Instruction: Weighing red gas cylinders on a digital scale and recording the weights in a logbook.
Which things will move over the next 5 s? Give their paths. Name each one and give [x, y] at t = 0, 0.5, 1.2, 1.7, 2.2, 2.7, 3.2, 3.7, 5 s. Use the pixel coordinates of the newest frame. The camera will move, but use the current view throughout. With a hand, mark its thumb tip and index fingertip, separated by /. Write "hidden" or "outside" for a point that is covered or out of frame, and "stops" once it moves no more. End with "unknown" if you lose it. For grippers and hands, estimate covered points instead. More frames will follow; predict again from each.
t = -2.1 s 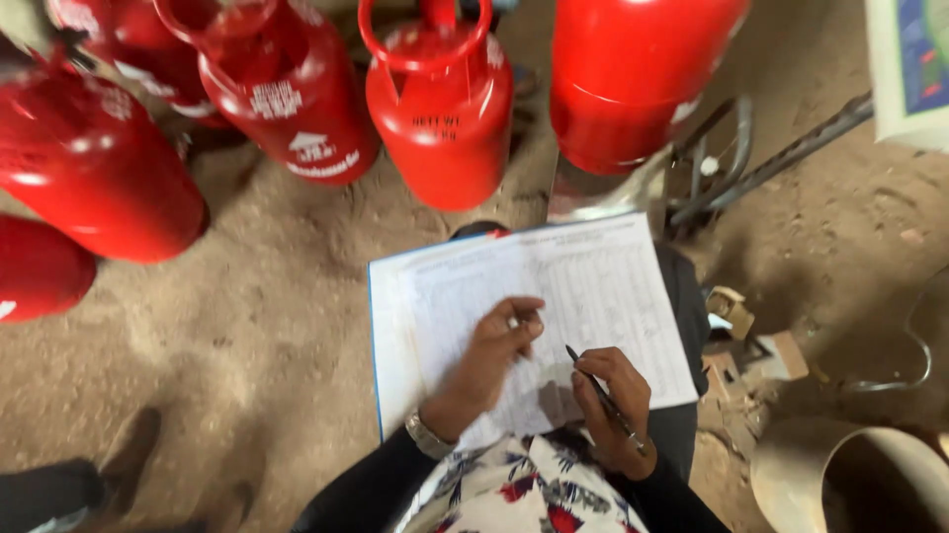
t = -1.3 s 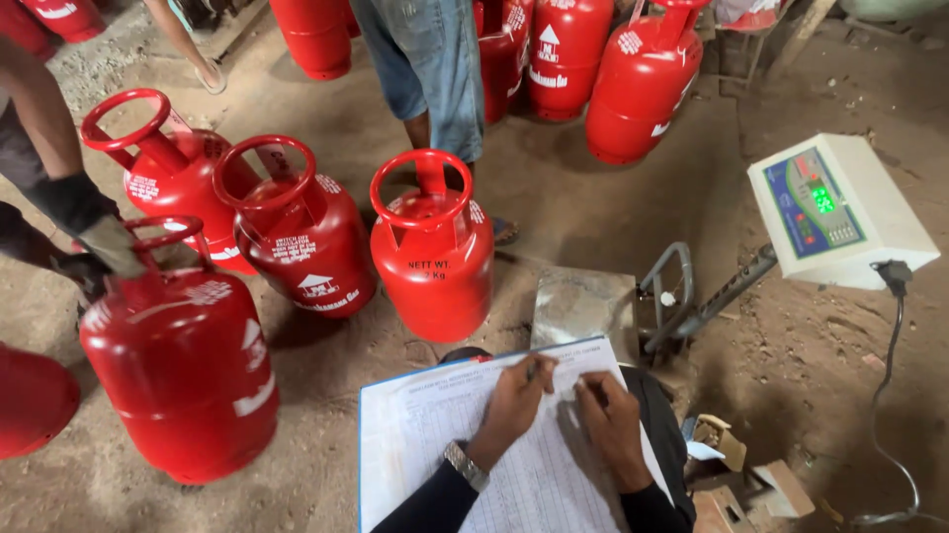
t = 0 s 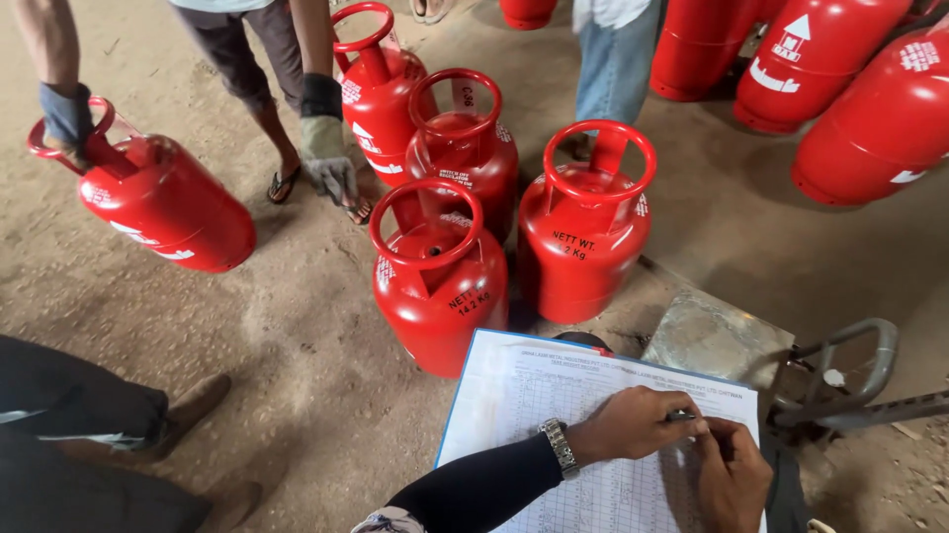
black pen: [681, 415] [673, 416] [715, 272] [743, 174] [867, 251] [860, 253] [654, 354] [607, 371] [626, 406]
small white chalk piece: hidden hidden hidden hidden hidden hidden [718, 441] [783, 429] hidden
red gas cylinder: [581, 237] [581, 237] [581, 237] [749, 278] [804, 314] [810, 322] [793, 285] stops
left hand: [700, 428]/[692, 422] [699, 428]/[689, 426] [683, 311]/[685, 318] [769, 176]/[748, 166] [902, 260]/[881, 242] [891, 267]/[878, 245] [684, 356]/[690, 376] [633, 372]/[640, 386] [635, 376]/[672, 390]
right hand: [701, 423]/[705, 422] [718, 450]/[720, 443] [701, 438]/[709, 435] [699, 445]/[704, 441] [704, 454]/[709, 452] [712, 452]/[711, 451] [716, 446]/[715, 434] [788, 452]/[786, 431] [667, 420]/[671, 412]

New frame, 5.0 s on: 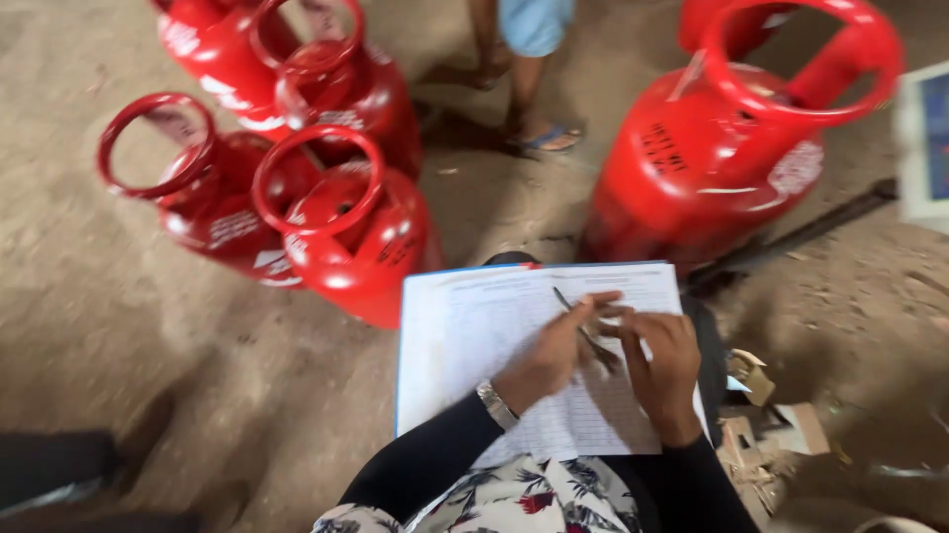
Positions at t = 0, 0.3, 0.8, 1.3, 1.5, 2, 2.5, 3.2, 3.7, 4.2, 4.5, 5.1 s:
black pen: [581, 327] [579, 359] [550, 390] [659, 369] [788, 422] [658, 418] [650, 417] [655, 417] [655, 420] [631, 364] [601, 356] [661, 219]
blue-covered logbook: [546, 360] [546, 360] [564, 362] [552, 364] [560, 367] [564, 363] [573, 343] stops
red gas cylinder: [348, 96] [348, 96] [348, 96] [348, 96] [348, 96] [348, 96] [348, 96] [348, 96] [348, 96] [348, 96] [348, 96] [641, 143]
left hand: [584, 297]/[620, 300] [576, 326]/[614, 346] [457, 301]/[464, 298] [512, 335]/[507, 313] [583, 353]/[589, 321] [618, 357]/[635, 309] [619, 360]/[637, 309] [619, 359]/[635, 306] [622, 356]/[636, 306] [639, 339]/[651, 348] [621, 331]/[638, 338] [619, 86]/[614, 91]
right hand: [621, 332]/[624, 324] [584, 382]/[585, 368] [520, 438]/[531, 380] [617, 396]/[640, 359] [735, 389]/[759, 374] [633, 397]/[635, 392] [629, 399]/[633, 405] [639, 395]/[641, 404] [640, 399]/[644, 408] [630, 376]/[632, 343] [620, 363]/[624, 346] [631, 341]/[632, 342]

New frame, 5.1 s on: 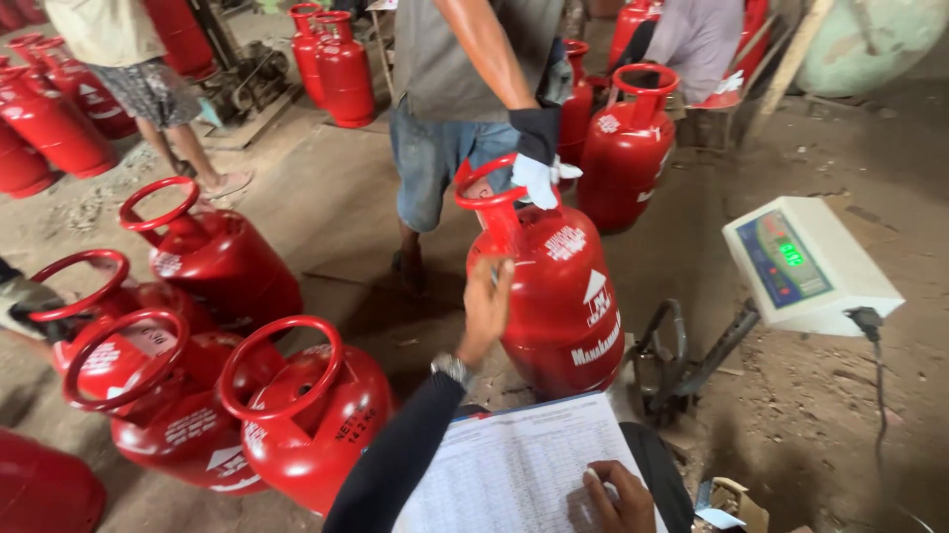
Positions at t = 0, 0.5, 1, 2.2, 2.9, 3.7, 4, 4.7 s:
black pen: [572, 353] [581, 246] hidden [496, 432] [513, 438] stops
small white chalk piece: hidden [595, 479] [587, 473] [595, 467] [610, 386] [625, 307] [622, 314] [636, 300]
red gas cylinder: [549, 293] [595, 306] [598, 310] [582, 315] stops
left hand: [507, 263]/[508, 264] [593, 250]/[585, 228] [612, 266]/[600, 251] [517, 422]/[532, 431] [532, 431]/[542, 438] stops
right hand: [591, 473]/[593, 473] [593, 486]/[595, 481] [587, 481]/[591, 477] [598, 481]/[596, 468] [629, 301]/[630, 299] [627, 311]/[630, 309] [630, 323]/[633, 325] [639, 302]/[639, 302]

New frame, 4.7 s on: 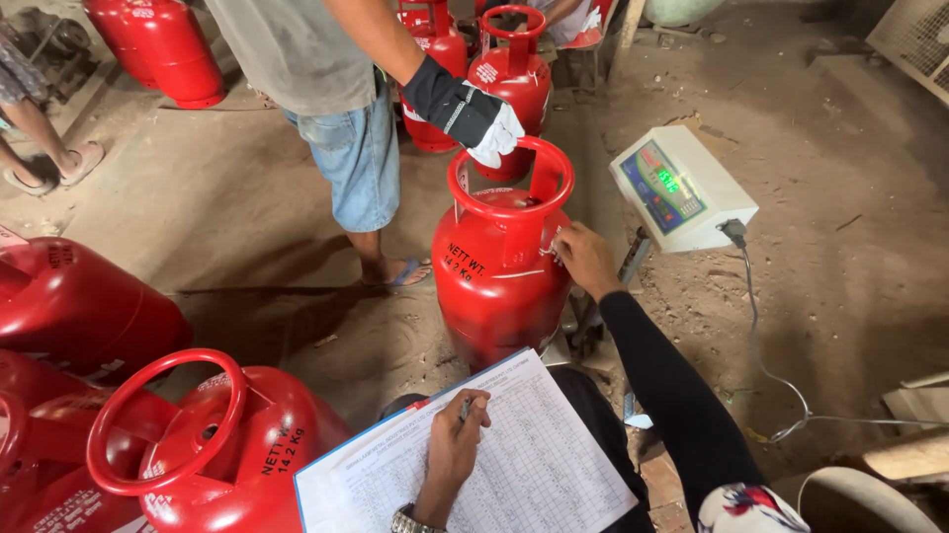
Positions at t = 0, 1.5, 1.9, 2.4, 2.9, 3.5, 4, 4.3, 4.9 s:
black pen: [464, 410] [586, 500] outside [500, 456] [508, 457] [509, 455] [501, 518] outside [474, 466]
left hand: [482, 399]/[488, 400] [513, 460]/[511, 448] [411, 469]/[401, 437] [382, 498]/[373, 468] [384, 497]/[377, 472] [385, 496]/[377, 468] [378, 493]/[367, 471] [356, 471]/[306, 448] [471, 426]/[487, 415]
right hand: [558, 246]/[558, 246] [569, 499]/[578, 462] outside [473, 448]/[472, 446] [480, 448]/[479, 453] [481, 442]/[481, 449] [452, 527]/[449, 526] outside [485, 454]/[481, 422]

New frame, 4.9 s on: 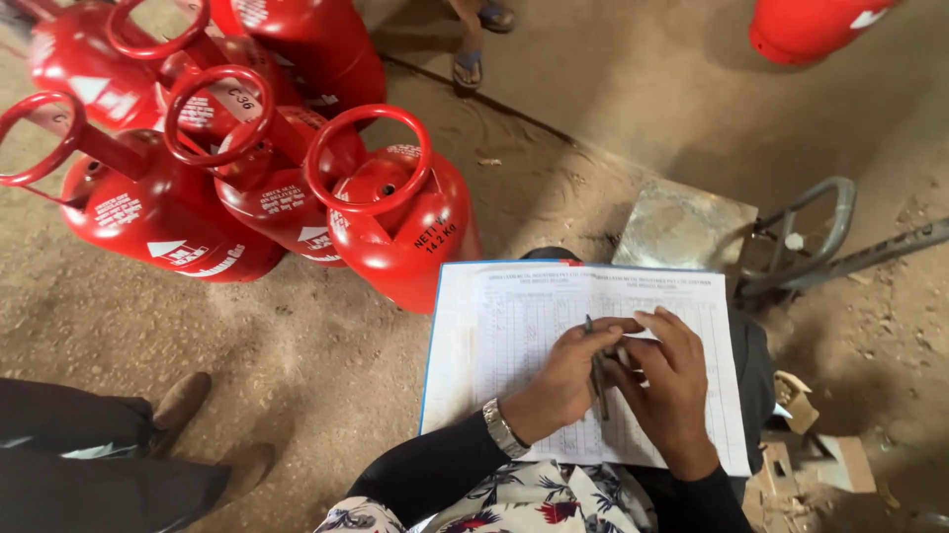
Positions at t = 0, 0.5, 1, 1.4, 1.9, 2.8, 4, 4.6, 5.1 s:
black pen: [596, 366] [605, 323] [593, 311] [677, 214] [810, 61] hidden [609, 301] [606, 295] [592, 356]
red gas cylinder: [304, 44] [304, 44] [304, 44] [768, 152] [792, 163] [767, 146] stops
left hand: [613, 329]/[634, 329] [626, 325]/[623, 326] [619, 310]/[619, 323] [650, 153]/[653, 126] [831, 69]/[815, 49] [682, 191]/[693, 212] [633, 302]/[641, 311] [631, 291]/[638, 299] [596, 321]/[635, 338]
right hand: [612, 362]/[630, 333] [657, 321]/[659, 311] [649, 326]/[650, 316] [647, 324]/[650, 315] [648, 331]/[646, 326] [660, 321]/[659, 305] [825, 151]/[827, 151] [801, 229]/[806, 225] [590, 372]/[592, 352]

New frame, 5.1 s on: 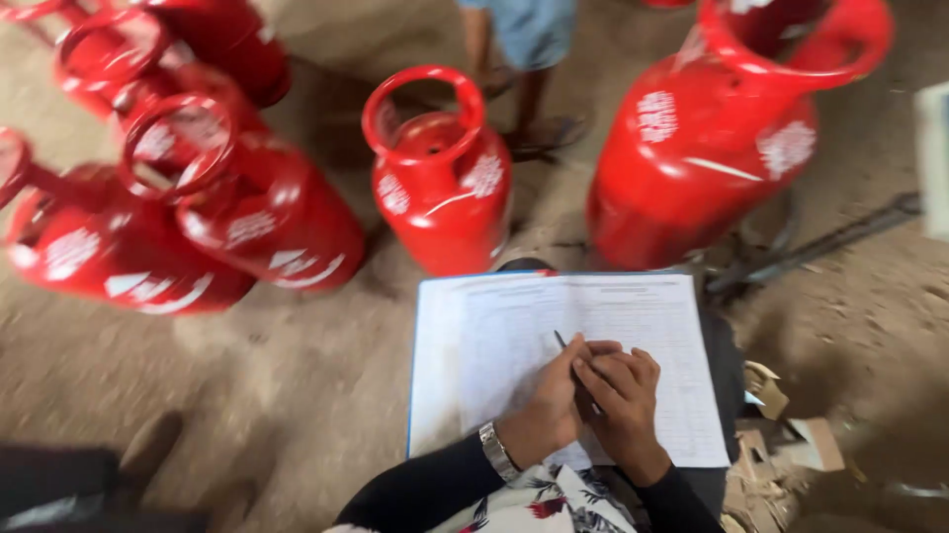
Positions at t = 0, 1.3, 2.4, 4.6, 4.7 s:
black pen: [575, 366] [798, 468] [700, 477] hidden [637, 439]
blue-covered logbook: [564, 370] [568, 348] [553, 354] [564, 354] [564, 354]
red gas cylinder: [442, 185] [442, 185] [442, 185] [662, 172] [673, 172]
left hand: [574, 331]/[613, 344] [588, 347]/[585, 304] [644, 426]/[658, 352] [683, 100]/[653, 79] [701, 111]/[667, 86]
right hand: [576, 382]/[576, 361] [804, 466]/[788, 425] [672, 447]/[675, 448] unknown

